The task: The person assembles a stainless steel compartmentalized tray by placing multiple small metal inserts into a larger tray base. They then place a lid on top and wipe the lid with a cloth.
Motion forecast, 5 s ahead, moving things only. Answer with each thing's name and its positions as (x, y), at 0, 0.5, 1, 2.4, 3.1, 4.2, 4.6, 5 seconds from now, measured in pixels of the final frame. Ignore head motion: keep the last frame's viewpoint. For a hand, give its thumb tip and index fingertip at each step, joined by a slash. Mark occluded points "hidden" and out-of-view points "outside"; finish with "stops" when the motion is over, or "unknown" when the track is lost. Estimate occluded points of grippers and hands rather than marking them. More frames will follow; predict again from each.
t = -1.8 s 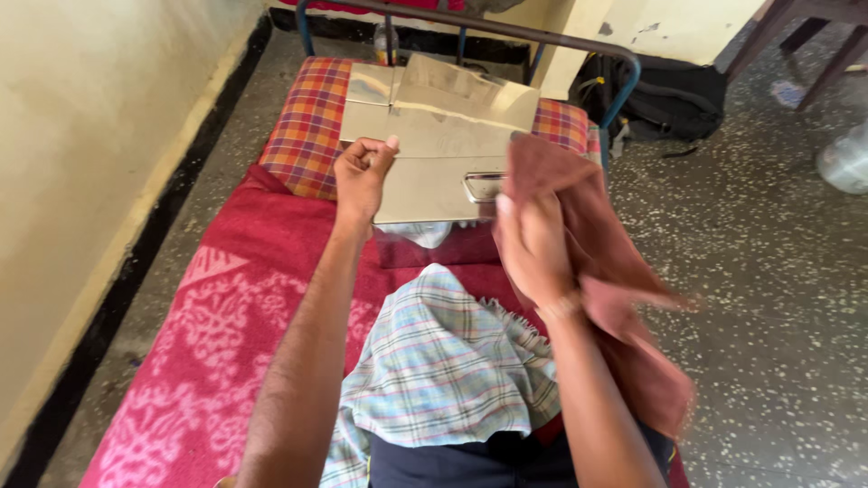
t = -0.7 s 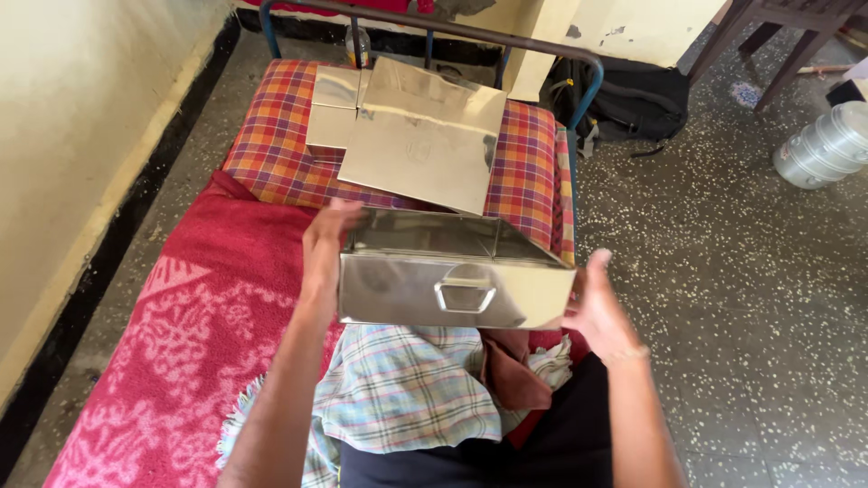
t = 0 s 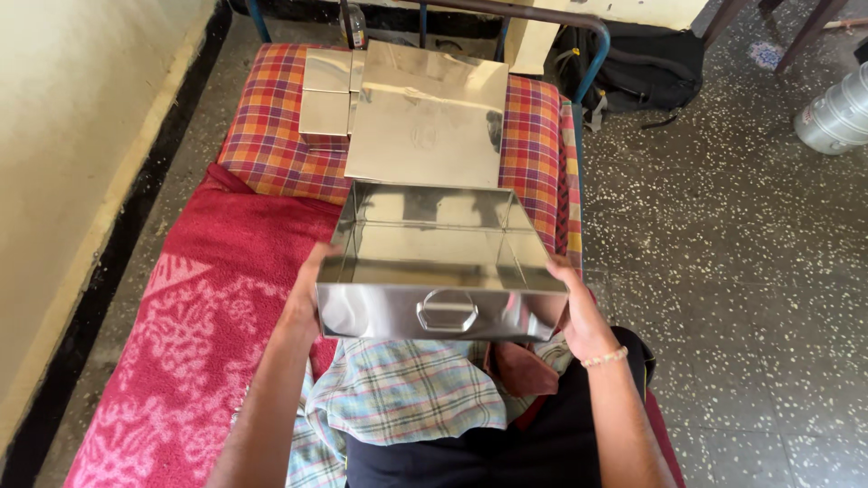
large steel tray base with handle: (439, 264) (431, 264) (407, 256) (380, 266) (329, 242) (233, 163) (363, 236) (373, 238)
flat square steel lid: (429, 114) (429, 114) (429, 114) outside (553, 104) (546, 171) (545, 146) (549, 121)
left hand: (339, 250)/(349, 249) (334, 282)/(338, 286) (314, 333)/(320, 323) (326, 363)/(306, 341) (240, 299)/(259, 292) (55, 232)/(75, 234) (262, 263)/(271, 259) (286, 275)/(292, 278)
right hand: (555, 267)/(539, 257) (535, 325)/(535, 281) (521, 175)/(516, 180) (627, 55)/(646, 75) (583, 164)/(605, 165) (593, 188)/(621, 183) (602, 180)/(629, 175) (609, 169)/(631, 164)

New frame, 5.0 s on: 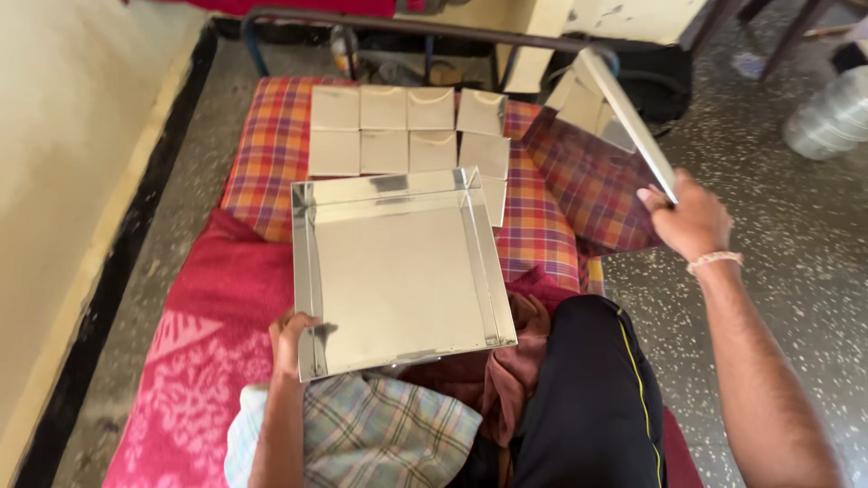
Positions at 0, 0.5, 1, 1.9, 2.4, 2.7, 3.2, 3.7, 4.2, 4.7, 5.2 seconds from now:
large steel tray base with handle: (397, 274) (361, 272) (389, 279) (421, 280) (424, 272) (426, 270) (407, 288) (412, 309) (425, 292) (419, 269) (422, 267)
flat square steel lid: (597, 156) (606, 151) (518, 7) (457, 31) (441, 35) (440, 45) stops
small square steel insert: (494, 201) (494, 201) (494, 201) (494, 201) (494, 201) (494, 201) (470, 194) (516, 201) (540, 178) (367, 233) (366, 228)
left hand: (311, 320)/(317, 323) (272, 325)/(284, 318) (300, 320)/(308, 306) (326, 316)/(319, 298) (321, 316)/(321, 292) (330, 305)/(326, 286) (320, 311)/(328, 296) (319, 321)/(330, 312) (340, 306)/(345, 303) (340, 300)/(346, 300) (342, 297)/(344, 295)
right hand: (646, 193)/(667, 187) (658, 175)/(678, 174) (569, 3)/outside outside outside (486, 15)/outside (443, 189)/(495, 157) (491, 198)/(516, 191) (535, 210)/(526, 191) (376, 264)/(397, 210) (369, 264)/(382, 220)

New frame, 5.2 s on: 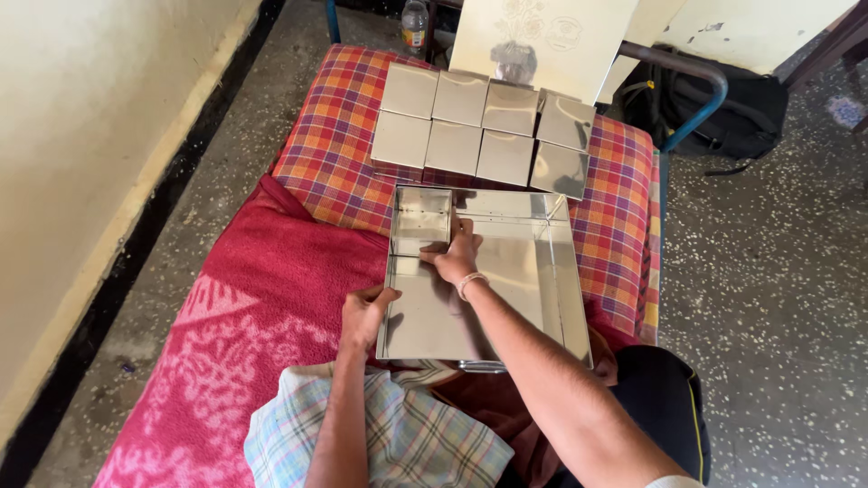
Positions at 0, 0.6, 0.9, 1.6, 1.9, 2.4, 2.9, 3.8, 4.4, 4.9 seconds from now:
small square steel insert: (559, 171) (559, 171) (557, 169) (623, 236) (503, 303) (502, 273) (484, 230) (488, 223) stops
small square steel insert: (566, 122) (566, 122) (566, 122) (566, 122) (566, 122) (566, 122) (566, 122) (562, 137) (562, 280) (549, 278)
left hand: (393, 294)/(393, 290) (387, 297)/(393, 297) (386, 294)/(393, 292) (389, 295)/(364, 281) (498, 317)/(463, 282) (514, 324)/(488, 231) (458, 277)/(461, 238) (444, 245)/(460, 237) (576, 332)/(570, 252) (562, 336)/(551, 244)
right hand: (421, 260)/(444, 216) (551, 168)/(619, 158) (530, 178)/(587, 173) (666, 280)/(631, 241) (537, 353)/(527, 295) (507, 319)/(515, 302) (509, 270)/(498, 261) (556, 168)/(579, 102) (587, 323)/(614, 265) (570, 346)/(611, 293)

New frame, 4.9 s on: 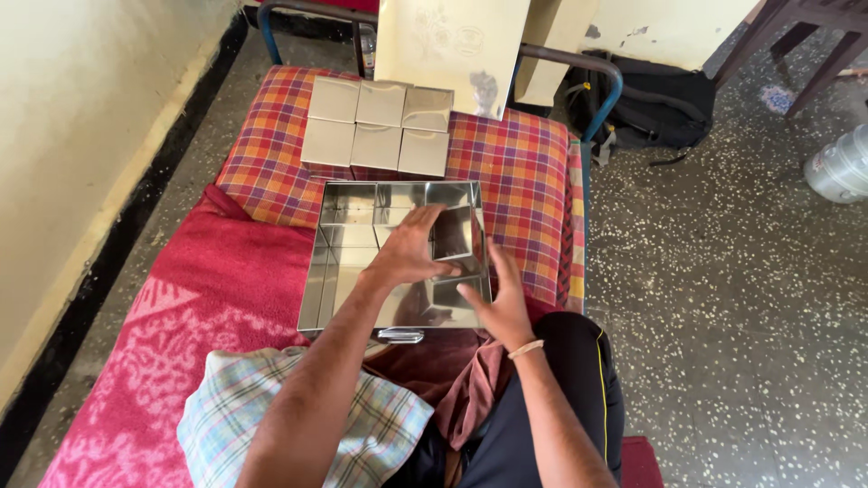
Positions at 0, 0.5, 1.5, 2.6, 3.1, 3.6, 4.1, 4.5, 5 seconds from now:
small square steel insert: (454, 237) (456, 228) (451, 204) (453, 196) stops
small square steel insert: (423, 152) (423, 152) (423, 152) (441, 130) (402, 232) (351, 260) (345, 252) (346, 244) (342, 238)
left hand: (457, 279)/(442, 202) (459, 283)/(459, 219) (429, 245)/(416, 223) (381, 253)/(353, 197) (397, 272)/(378, 200) (349, 288)/(348, 222) (347, 289)/(336, 218) (353, 282)/(336, 213) (358, 281)/(334, 214)
right hand: (461, 285)/(490, 236) (451, 286)/(453, 273) (451, 231)/(447, 217) (430, 158)/(454, 92) (413, 261)/(434, 222) (400, 299)/(400, 290) (397, 295)/(395, 287) (389, 236)/(390, 227) (362, 170)/(399, 114)

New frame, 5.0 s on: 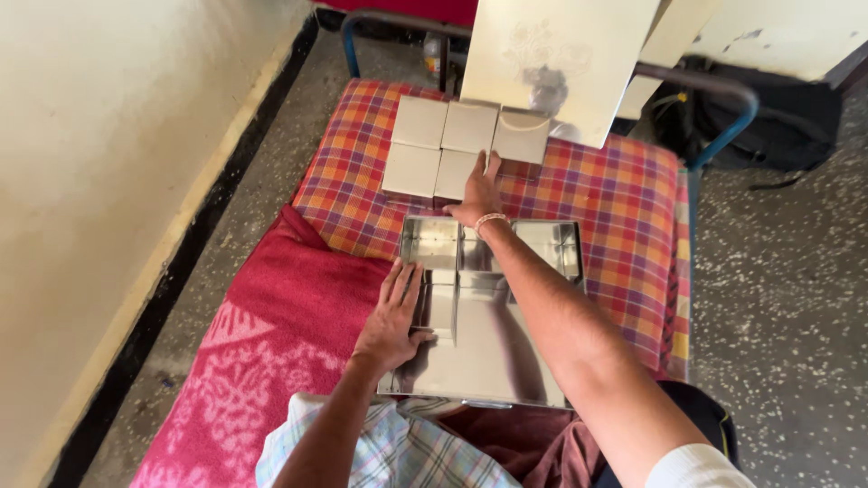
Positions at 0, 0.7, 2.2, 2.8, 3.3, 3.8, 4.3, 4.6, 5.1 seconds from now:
small square steel insert: (460, 176) (494, 175) (496, 319) (495, 301) stops
small square steel insert: (521, 138) (521, 138) (521, 138) (517, 137) (590, 135) (578, 311) (573, 322) (562, 316) (557, 310)
left hand: (438, 339)/(418, 262) (436, 340)/(415, 266) (493, 347)/(497, 268) (507, 344)/(497, 262) (500, 339)/(493, 262) (573, 385)/(551, 259) (559, 380)/(554, 282) (546, 372)/(550, 277) (539, 346)/(550, 269)
right hand: (444, 206)/(490, 146) (485, 214)/(537, 152) (533, 381)/(524, 363) (504, 165)/(531, 99) (576, 168)/(634, 116) (586, 355)/(574, 326) (588, 387)/(631, 337) (586, 374)/(614, 339) (585, 359)/(617, 309)

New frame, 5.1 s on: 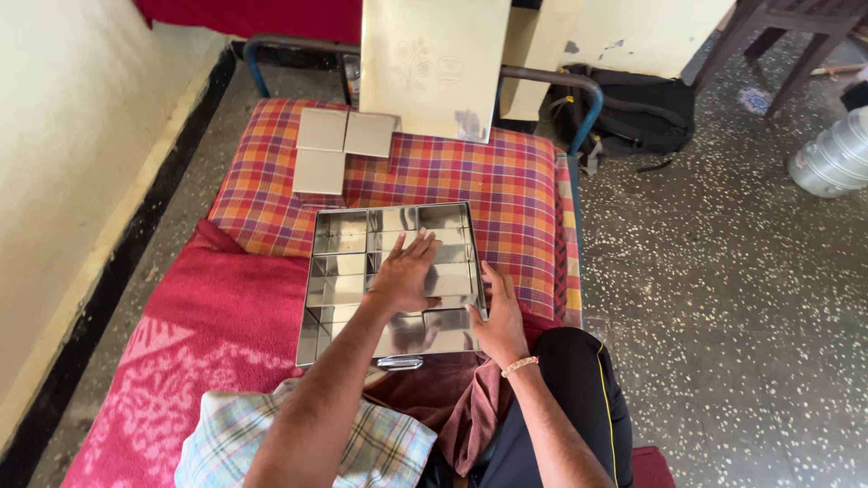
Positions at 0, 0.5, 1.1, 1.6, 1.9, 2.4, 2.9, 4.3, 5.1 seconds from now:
small square steel insert: (319, 174) (319, 174) (322, 168) (295, 168) (293, 209) (351, 310) (324, 316) (329, 327) (335, 330)
left hand: (436, 308)/(435, 240) (445, 314)/(434, 241) (352, 193)/(284, 167) (294, 176)/(282, 192) (231, 224)/(294, 242) (276, 275)/(297, 277) (288, 304)/(308, 296) (313, 302)/(299, 285) (368, 325)/(345, 298)
right hand: (469, 308)/(486, 261) (459, 298)/(475, 263) (459, 291)/(475, 251) (455, 296)/(475, 257) (403, 305)/(438, 239) (357, 341)/(340, 254) (321, 341)/(296, 277) (319, 335)/(326, 279) (387, 311)/(381, 278)

